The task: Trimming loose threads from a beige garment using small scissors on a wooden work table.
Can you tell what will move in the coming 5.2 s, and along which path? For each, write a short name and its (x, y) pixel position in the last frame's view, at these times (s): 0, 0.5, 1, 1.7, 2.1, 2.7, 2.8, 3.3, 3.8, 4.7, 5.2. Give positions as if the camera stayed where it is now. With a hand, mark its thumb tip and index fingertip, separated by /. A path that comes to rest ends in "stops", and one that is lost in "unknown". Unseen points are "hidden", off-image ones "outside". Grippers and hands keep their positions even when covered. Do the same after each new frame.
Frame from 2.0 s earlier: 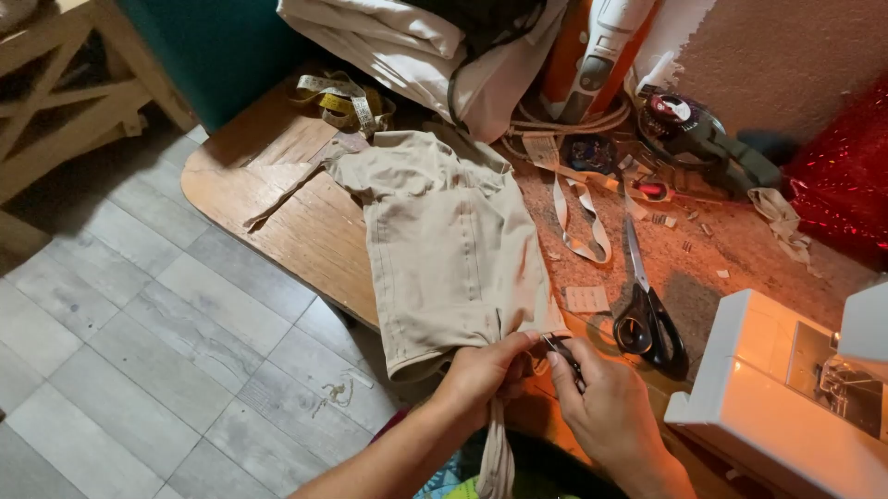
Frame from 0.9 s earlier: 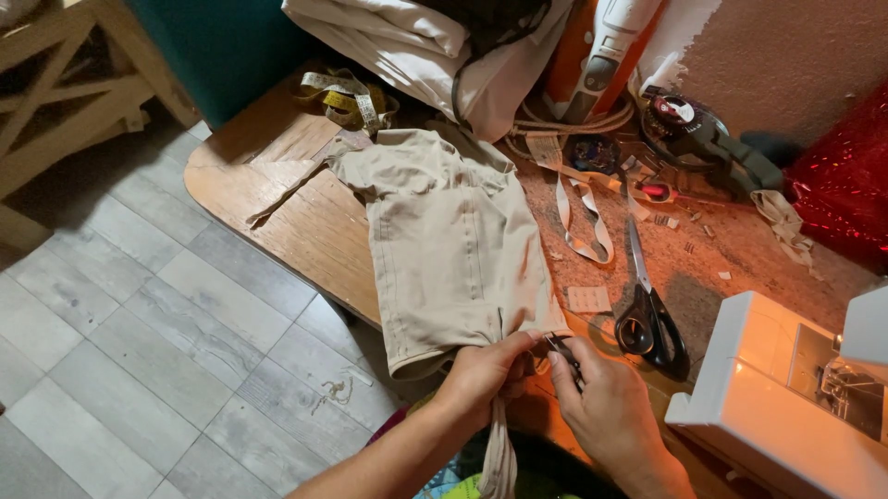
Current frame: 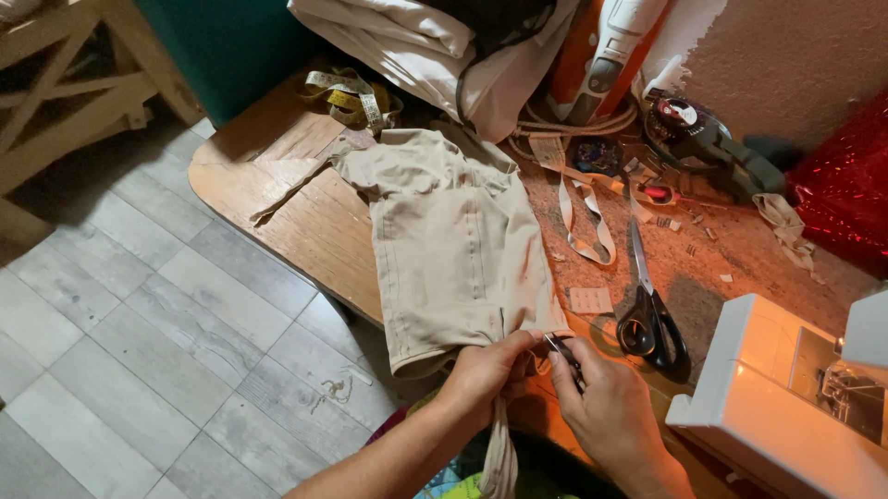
left hand: (538, 333)/(536, 316) (538, 333)/(535, 343) (536, 334)/(539, 326) (535, 335)/(538, 324) (536, 333)/(532, 349) (536, 333)/(539, 333) (535, 333)/(535, 344) (535, 333)/(535, 347) (535, 333)/(531, 351) (536, 334)/(535, 348) (535, 334)/(528, 352)

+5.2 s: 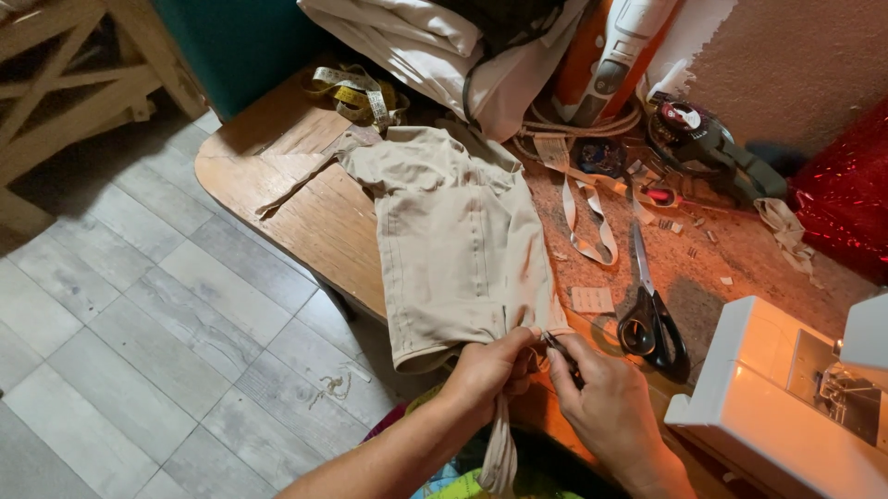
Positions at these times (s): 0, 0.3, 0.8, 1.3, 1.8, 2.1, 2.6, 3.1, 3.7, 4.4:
small black thread snips: (563, 355) (576, 353) (581, 331) (573, 327) (597, 328) (618, 330) (575, 326) (589, 334) (589, 342) (605, 336)
left hand: (538, 332)/(531, 349) (533, 330)/(530, 343) (388, 300)/(464, 290) (547, 324)/(553, 306) (545, 324)/(531, 333) (539, 318)/(531, 326) (534, 313)/(538, 321) (567, 329)/(539, 327) (530, 305)/(530, 310) (540, 319)/(535, 337)
right hand: (550, 358)/(549, 336) (557, 353)/(560, 335) (571, 337)/(553, 322) (539, 330)/(546, 305) (563, 329)/(571, 303) (614, 318)/(585, 328) (562, 325)/(549, 344) (579, 318)/(557, 332) (549, 335)/(551, 325) (586, 325)/(585, 316)

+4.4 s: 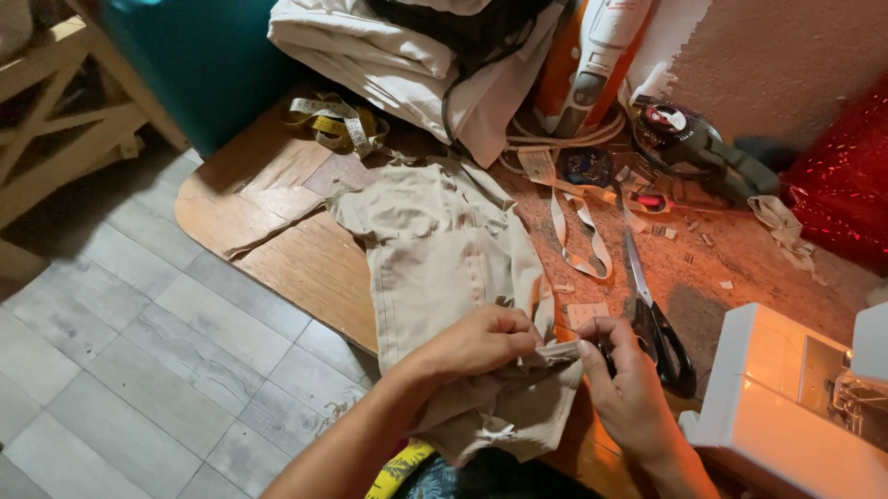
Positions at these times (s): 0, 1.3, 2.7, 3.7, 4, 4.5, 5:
small black thread snips: (605, 353) (565, 368) (612, 357) (580, 363) (581, 363) (599, 380) (583, 369)
left hand: (536, 341)/(532, 360) (542, 345)/(540, 357) (541, 344)/(542, 358) (541, 354)/(534, 364) (545, 366)/(535, 369) (538, 357)/(522, 362) (535, 362)/(526, 366)
right hand: (584, 343)/(583, 333) (557, 374)/(558, 424) (630, 334)/(589, 371) (554, 366)/(553, 356) (558, 360)/(558, 367) (554, 381)/(549, 385) (542, 382)/(551, 372)

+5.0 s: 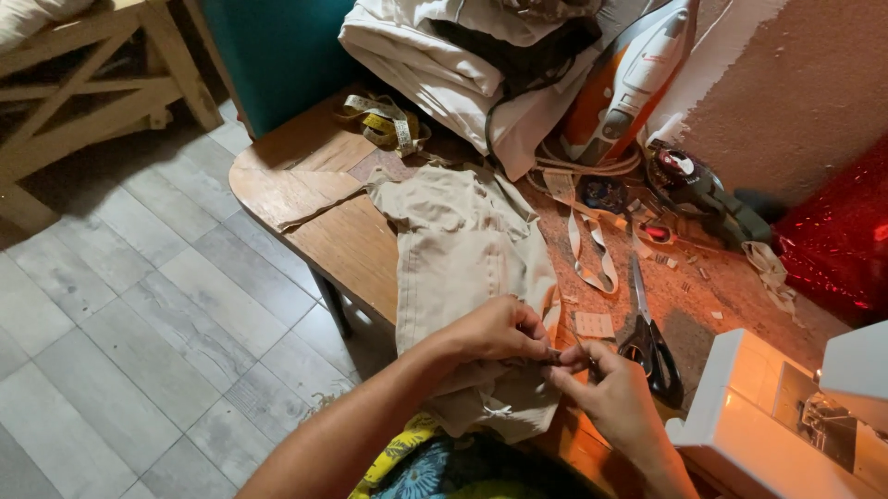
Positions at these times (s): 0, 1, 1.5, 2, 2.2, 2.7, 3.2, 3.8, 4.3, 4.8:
small black thread snips: (591, 366) (583, 372) (584, 350) (594, 340) (591, 338) (596, 344) (602, 325) (589, 345) (601, 360) (607, 362)
left hand: (551, 352)/(542, 356) (546, 355)/(539, 357) (551, 366)/(546, 364) (550, 346)/(546, 350) (546, 339)/(535, 344) (557, 342)/(560, 342) (527, 319)/(522, 315) (523, 321)/(520, 327) (534, 327)/(531, 333) (555, 365)/(563, 350)
right hand: (553, 374)/(561, 366) (552, 366)/(551, 367) (562, 362)/(556, 362) (568, 341)/(556, 329) (569, 342)/(560, 354) (576, 360)/(568, 368) (568, 323)/(568, 330) (563, 346)/(557, 353) (546, 370)/(557, 333) (584, 365)/(573, 369)

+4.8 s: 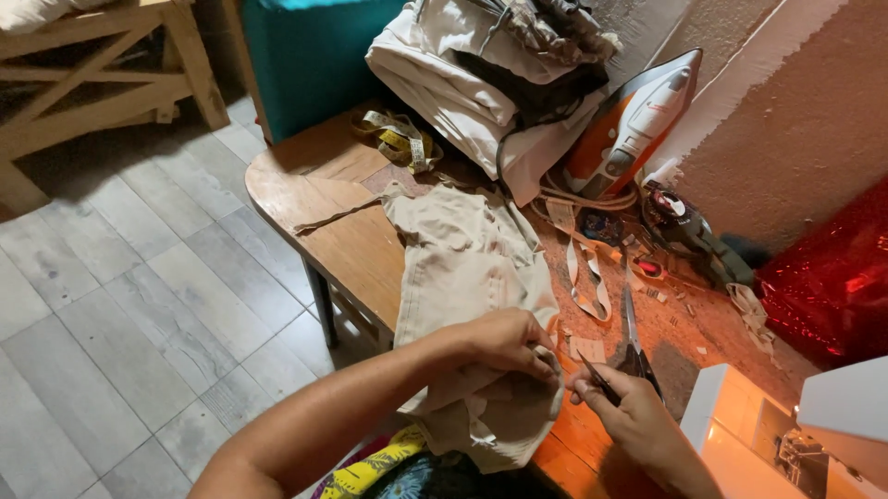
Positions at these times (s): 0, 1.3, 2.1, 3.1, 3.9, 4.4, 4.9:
small black thread snips: (601, 383) (573, 371) (554, 368) (583, 377) (550, 387) stops
left hand: (552, 382)/(560, 368) (524, 366)/(528, 363) (522, 359)/(537, 355) (552, 373)/(544, 375) (536, 356)/(541, 357) stops
right hand: (579, 384)/(568, 387) (543, 375)/(544, 384) (544, 367)/(547, 375) (556, 382)/(554, 375) (557, 376)/(542, 393) stops

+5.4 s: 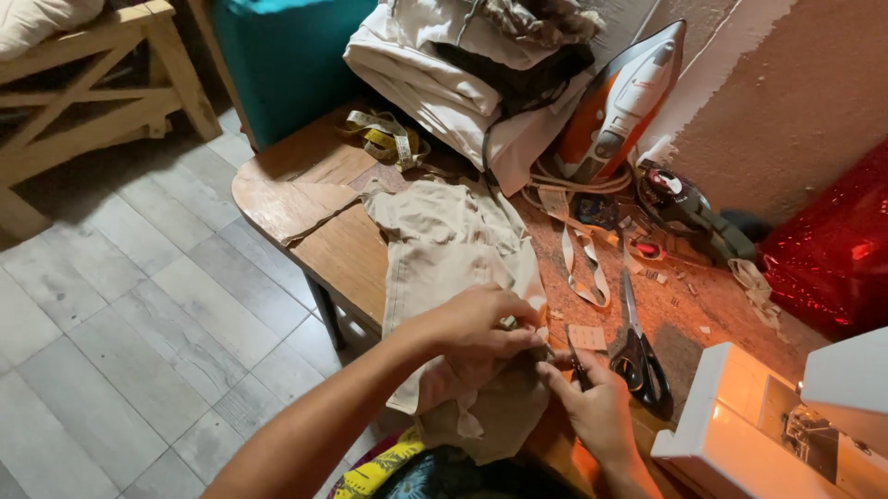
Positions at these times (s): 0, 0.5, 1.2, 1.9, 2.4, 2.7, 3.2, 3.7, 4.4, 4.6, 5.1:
small black thread snips: (579, 371) (588, 369) (571, 409) (557, 411) (548, 406) (546, 405) (543, 409) (534, 411) (537, 400) stops
left hand: (537, 342)/(533, 335) (519, 343)/(504, 331) (532, 391)/(514, 392) (532, 382)/(523, 381) (517, 380)/(514, 381) (527, 383)/(518, 382) (514, 389)/(510, 389) (508, 387)/(510, 383) (519, 383)/(515, 382) stops
right hand: (541, 368)/(548, 368) (564, 366)/(565, 368) (544, 393)/(550, 385) (548, 412)/(550, 444) (538, 408)/(542, 436) (539, 409)/(536, 431) (536, 413)/(537, 439) (523, 420)/(531, 423) (528, 408)/(541, 413) (527, 407)/(535, 400) (526, 408)/(533, 394)

